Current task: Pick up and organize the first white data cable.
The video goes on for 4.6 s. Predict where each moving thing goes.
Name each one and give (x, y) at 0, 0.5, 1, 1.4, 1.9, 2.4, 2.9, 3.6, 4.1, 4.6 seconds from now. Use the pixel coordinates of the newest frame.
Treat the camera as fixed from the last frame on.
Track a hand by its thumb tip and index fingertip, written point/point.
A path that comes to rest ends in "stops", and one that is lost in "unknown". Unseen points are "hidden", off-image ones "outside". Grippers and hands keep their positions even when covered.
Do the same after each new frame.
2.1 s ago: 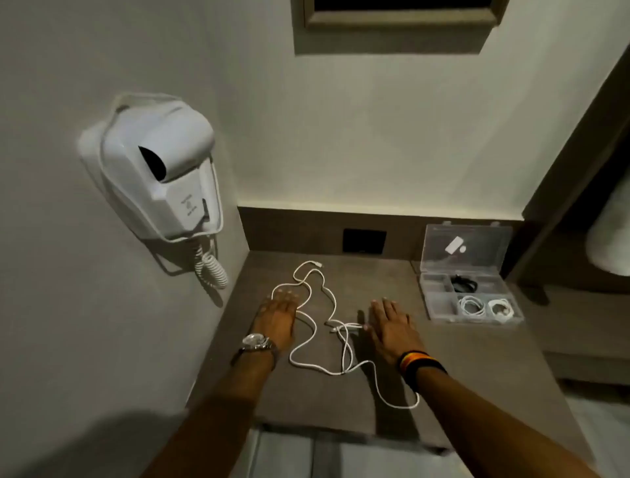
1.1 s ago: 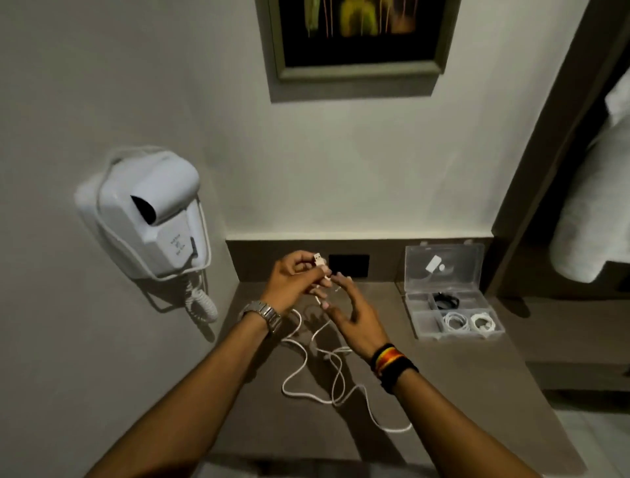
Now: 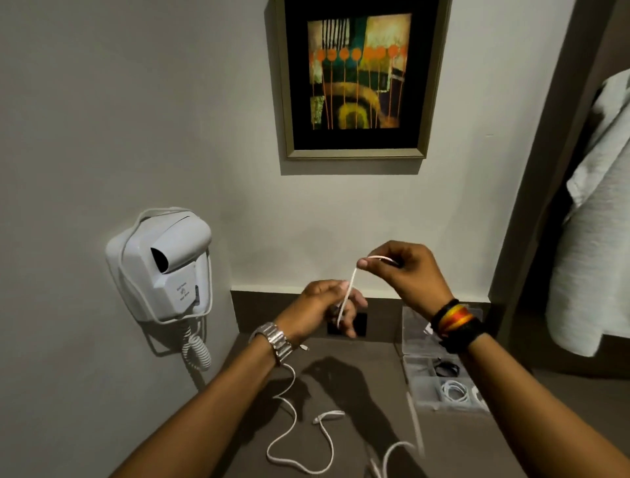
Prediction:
white data cable: (354, 271) (337, 290) (312, 306) (277, 287) (266, 281) (293, 316) (290, 320) (341, 306) (340, 307) (342, 322)
left hand: (344, 280)/(361, 304) (332, 281)/(348, 302) (309, 288)/(319, 308) (272, 261)/(290, 266) (256, 258)/(272, 265) (283, 297)/(287, 313) (277, 304)/(282, 322) (328, 290)/(332, 309) (325, 293)/(333, 309) (325, 315)/(338, 328)
right hand: (362, 260)/(366, 264) (345, 272)/(349, 274) (320, 293)/(326, 297) (301, 354)/(301, 362) (300, 357)/(294, 359) (314, 281)/(305, 294) (308, 304)/(309, 305) (338, 319)/(328, 318) (350, 329)/(343, 313) (352, 323)/(347, 322)

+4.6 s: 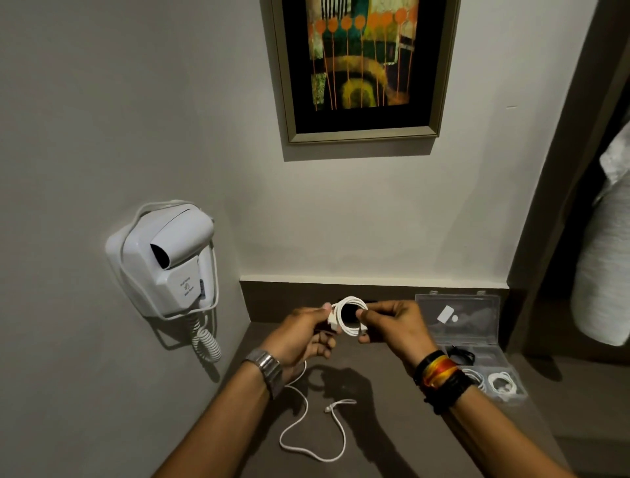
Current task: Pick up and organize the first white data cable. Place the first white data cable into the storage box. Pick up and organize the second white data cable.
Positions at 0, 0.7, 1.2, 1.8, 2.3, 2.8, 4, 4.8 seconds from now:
white data cable: (348, 315) (353, 333) (431, 350) (437, 377) stops
white data cable: (298, 421) (298, 421) (298, 421) (298, 421) (340, 417) (328, 320) (321, 307) (335, 301)
left hand: (331, 307)/(344, 321) (356, 335)/(338, 331) (423, 363)/(423, 343) (360, 378)/(362, 382) (338, 410)/(337, 416) (296, 291)/(308, 291) (318, 262)/(328, 276) (331, 285)/(344, 304)
right hand: (359, 315)/(355, 314) (364, 332)/(364, 334) (442, 352)/(442, 352) (444, 368)/(440, 372) (354, 416)/(353, 414) (337, 337)/(333, 348) (335, 321)/(331, 325) (351, 270)/(353, 272)

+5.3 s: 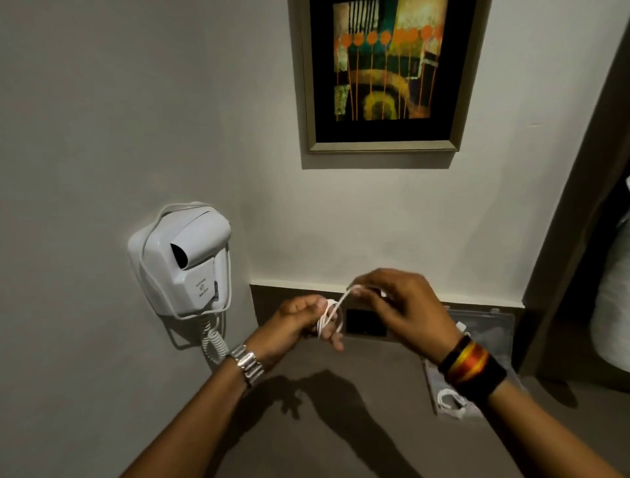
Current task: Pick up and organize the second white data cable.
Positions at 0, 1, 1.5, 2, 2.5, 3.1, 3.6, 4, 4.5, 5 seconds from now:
white data cable: (330, 314) (349, 319) (348, 329) (346, 324) (349, 324) (332, 325) (330, 334) (328, 331) (317, 348) (402, 355)
left hand: (327, 299)/(334, 320) (340, 301)/(343, 324) (336, 312)/(341, 332) (335, 307)/(339, 325) (340, 310)/(342, 328) (323, 311)/(325, 328) (317, 324)/(319, 340) (318, 329)/(327, 329) (318, 360)/(311, 348) (395, 363)/(395, 339)
right hand: (357, 287)/(351, 291) (365, 300)/(357, 298) (363, 305)/(358, 303) (356, 308)/(351, 304) (349, 340)/(347, 327) (346, 335)/(344, 335) (347, 340)/(340, 340) (339, 334)/(333, 342) (335, 354)/(327, 351) (413, 360)/(413, 360)

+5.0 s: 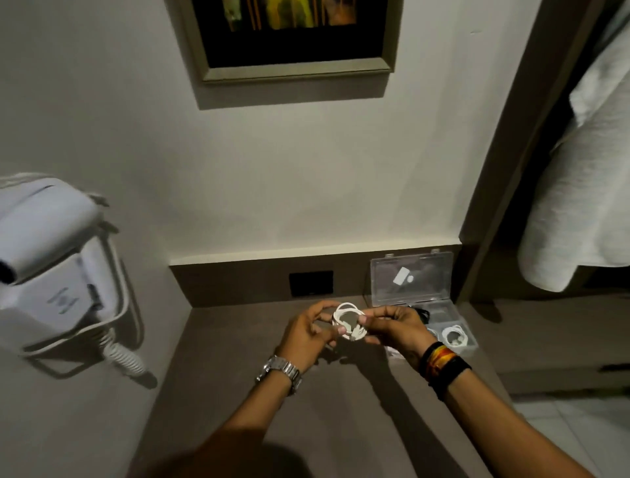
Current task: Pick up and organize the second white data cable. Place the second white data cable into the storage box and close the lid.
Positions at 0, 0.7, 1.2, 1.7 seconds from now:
white data cable: (349, 321) (392, 314) stops
clear plastic storage box lid: (411, 277) (411, 277) (415, 277) (421, 327)
left hand: (343, 331)/(341, 305) (380, 320)/(380, 319) (393, 282)/(385, 268) (404, 391)/(402, 360)
right hand: (361, 323)/(362, 321) (402, 315)/(400, 317) (428, 299)/(423, 295) (455, 353)/(440, 327)

